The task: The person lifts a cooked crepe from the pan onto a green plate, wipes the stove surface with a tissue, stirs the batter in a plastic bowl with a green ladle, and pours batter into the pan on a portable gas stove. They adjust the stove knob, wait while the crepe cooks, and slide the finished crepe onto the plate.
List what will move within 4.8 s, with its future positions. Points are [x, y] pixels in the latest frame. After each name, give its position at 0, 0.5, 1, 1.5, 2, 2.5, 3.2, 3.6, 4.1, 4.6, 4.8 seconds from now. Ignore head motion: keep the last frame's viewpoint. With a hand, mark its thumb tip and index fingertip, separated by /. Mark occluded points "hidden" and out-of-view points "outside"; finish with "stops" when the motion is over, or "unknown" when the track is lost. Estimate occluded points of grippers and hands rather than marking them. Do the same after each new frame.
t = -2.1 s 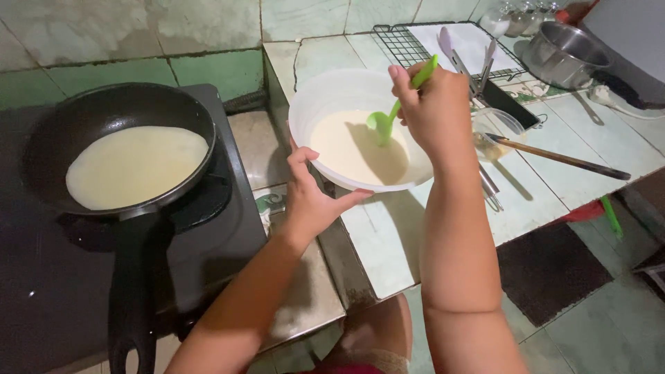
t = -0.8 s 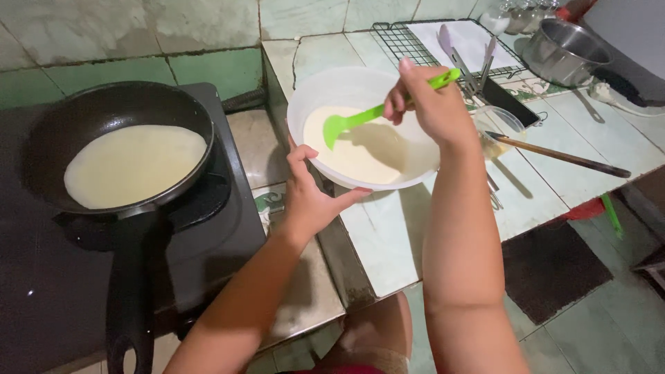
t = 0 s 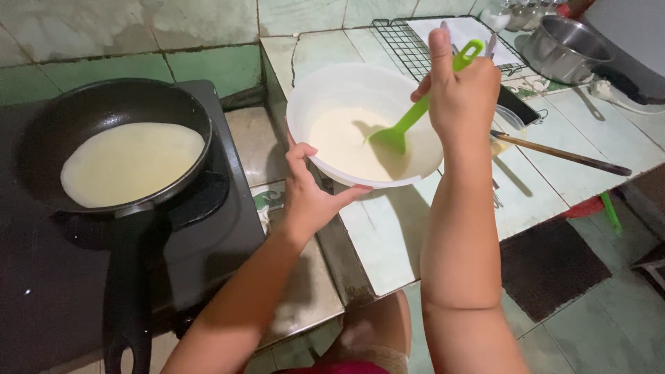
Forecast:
green plastic ladle: [419, 109] [400, 112] [429, 89] [414, 97] [393, 97] [394, 118] [389, 103] [408, 100] [417, 114] [426, 107] [438, 101]
left hand: [364, 188]/[310, 149] [365, 188]/[313, 148] [365, 188]/[311, 147] [366, 188]/[312, 148] [366, 188]/[313, 148] [366, 189]/[313, 149] [366, 187]/[314, 149] [365, 187]/[312, 149] [366, 187]/[313, 148] [361, 195]/[313, 150] [341, 176]/[303, 141]
right hand: [428, 30]/[420, 90] [439, 49]/[420, 87] [517, 22]/[468, 76] [448, 29]/[423, 77] [415, 37]/[399, 86] [424, 47]/[408, 102] [394, 69]/[396, 93] [404, 62]/[406, 88] [440, 59]/[432, 92] [483, 38]/[455, 80] [496, 36]/[455, 85]

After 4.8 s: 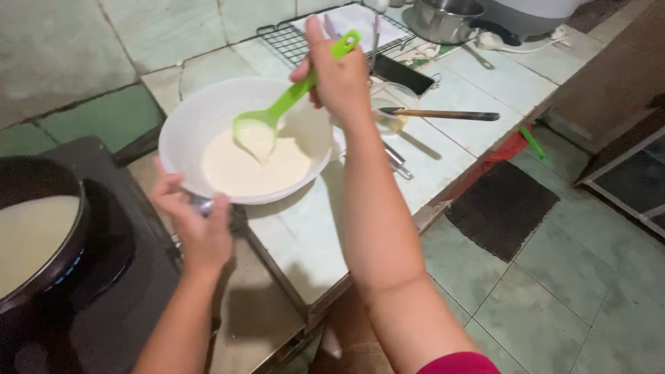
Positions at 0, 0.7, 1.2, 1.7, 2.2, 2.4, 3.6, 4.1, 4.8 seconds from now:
green plastic ladle: [292, 96] [296, 99] [273, 116] [285, 116] [308, 104] [307, 114] [278, 104] [292, 117] [294, 88]
left hand: [230, 195]/[177, 174] [191, 156]/[179, 132] [191, 173]/[183, 139] [190, 173]/[182, 142] [189, 174]/[182, 144] [188, 174]/[181, 145] [193, 167]/[187, 144] [199, 149]/[197, 153] [195, 151]/[193, 154]
right hand: [312, 21]/[305, 76] [280, 48]/[293, 90] [266, 66]/[274, 106] [271, 71]/[293, 106] [294, 50]/[311, 88] [296, 64]/[310, 98] [278, 53]/[291, 85] [290, 64]/[300, 99] [348, 27]/[344, 70]

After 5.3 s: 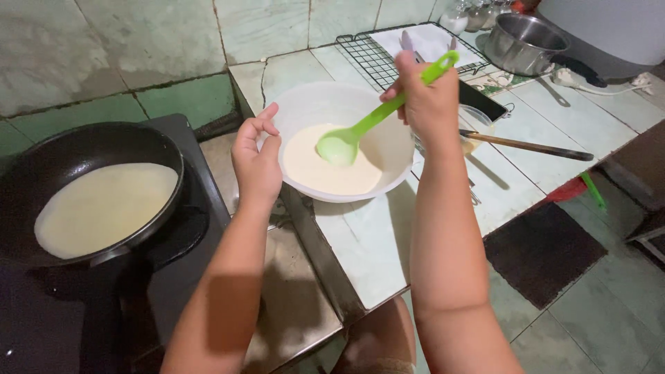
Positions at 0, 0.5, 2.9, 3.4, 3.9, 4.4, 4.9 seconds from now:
green plastic ladle: [382, 111] [397, 115] [370, 147] stops
left hand: [277, 137]/[274, 136] [270, 135]/[267, 131] outside outside outside outside outside
right hand: [405, 49]/[393, 91] [428, 48]/[448, 59] unknown

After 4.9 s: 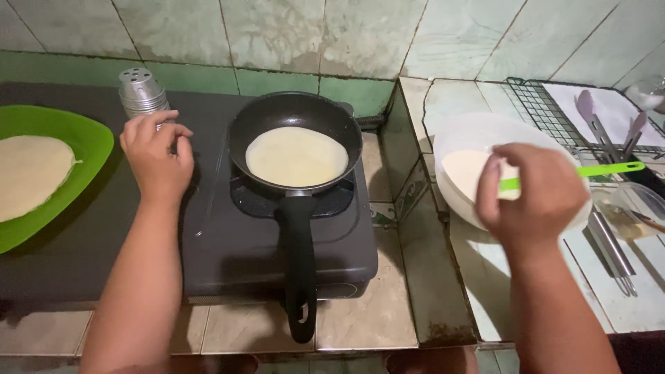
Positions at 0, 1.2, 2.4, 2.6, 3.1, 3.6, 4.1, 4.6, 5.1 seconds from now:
left hand: [179, 140]/[184, 141] [180, 142]/[188, 140] [177, 141]/[181, 142] [181, 141]/[185, 143] [181, 146]/[183, 142] [172, 152]/[183, 145] stops
right hand: [492, 157]/[491, 156] [393, 198]/[391, 194] [390, 200]/[393, 193] [390, 200]/[393, 192] [389, 201]/[388, 192] [387, 201]/[385, 194] [381, 210]/[381, 203] stops

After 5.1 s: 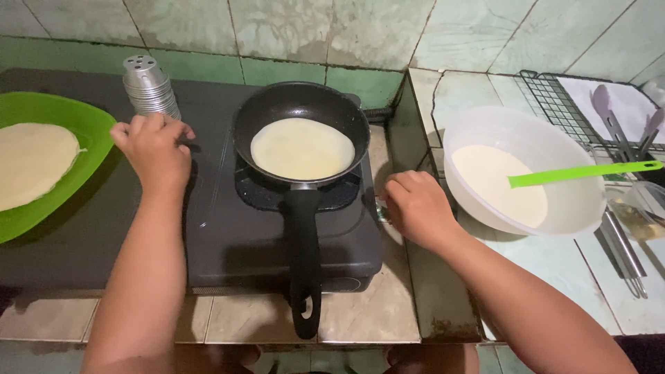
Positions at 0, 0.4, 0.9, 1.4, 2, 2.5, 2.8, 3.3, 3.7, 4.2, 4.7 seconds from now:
left hand: [178, 141]/[186, 142] [177, 142]/[186, 141] [175, 139]/[185, 138] [171, 141]/[185, 139] [171, 142]/[184, 139] [175, 135]/[180, 137] [178, 133]/[183, 133] [180, 131]/[183, 132] [179, 131]/[181, 132] [178, 131]/[178, 130] [182, 133]/[184, 132]

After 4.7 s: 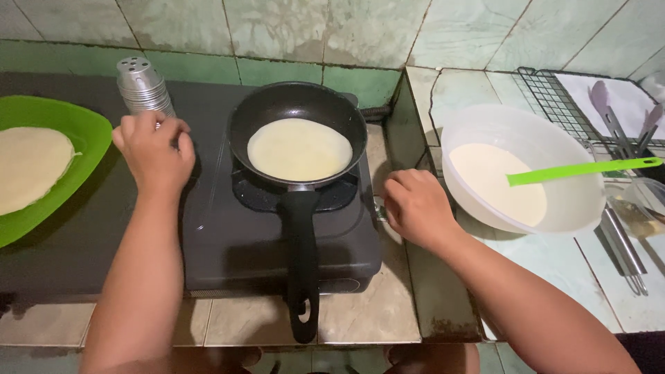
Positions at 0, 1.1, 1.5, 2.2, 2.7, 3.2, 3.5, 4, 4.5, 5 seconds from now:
stack of small metal molds: [144, 88] [144, 88] [144, 88] [144, 88] [144, 88] [144, 88] [144, 88] [143, 90] [136, 77] [117, 73]
left hand: [179, 136]/[182, 134] [179, 136]/[185, 137] [174, 135]/[173, 128] [172, 141]/[180, 136] [178, 144]/[188, 137] [180, 146]/[192, 134] [181, 146]/[192, 135] [176, 136]/[167, 112] [157, 100]/[166, 72] [140, 101]/[144, 71]
right hand: [391, 200]/[388, 192] [393, 202]/[386, 197] [392, 197]/[386, 191] [389, 199]/[387, 194] [387, 202]/[386, 195] [388, 201]/[387, 192] [394, 200]/[388, 191] [393, 188]/[397, 186] stops

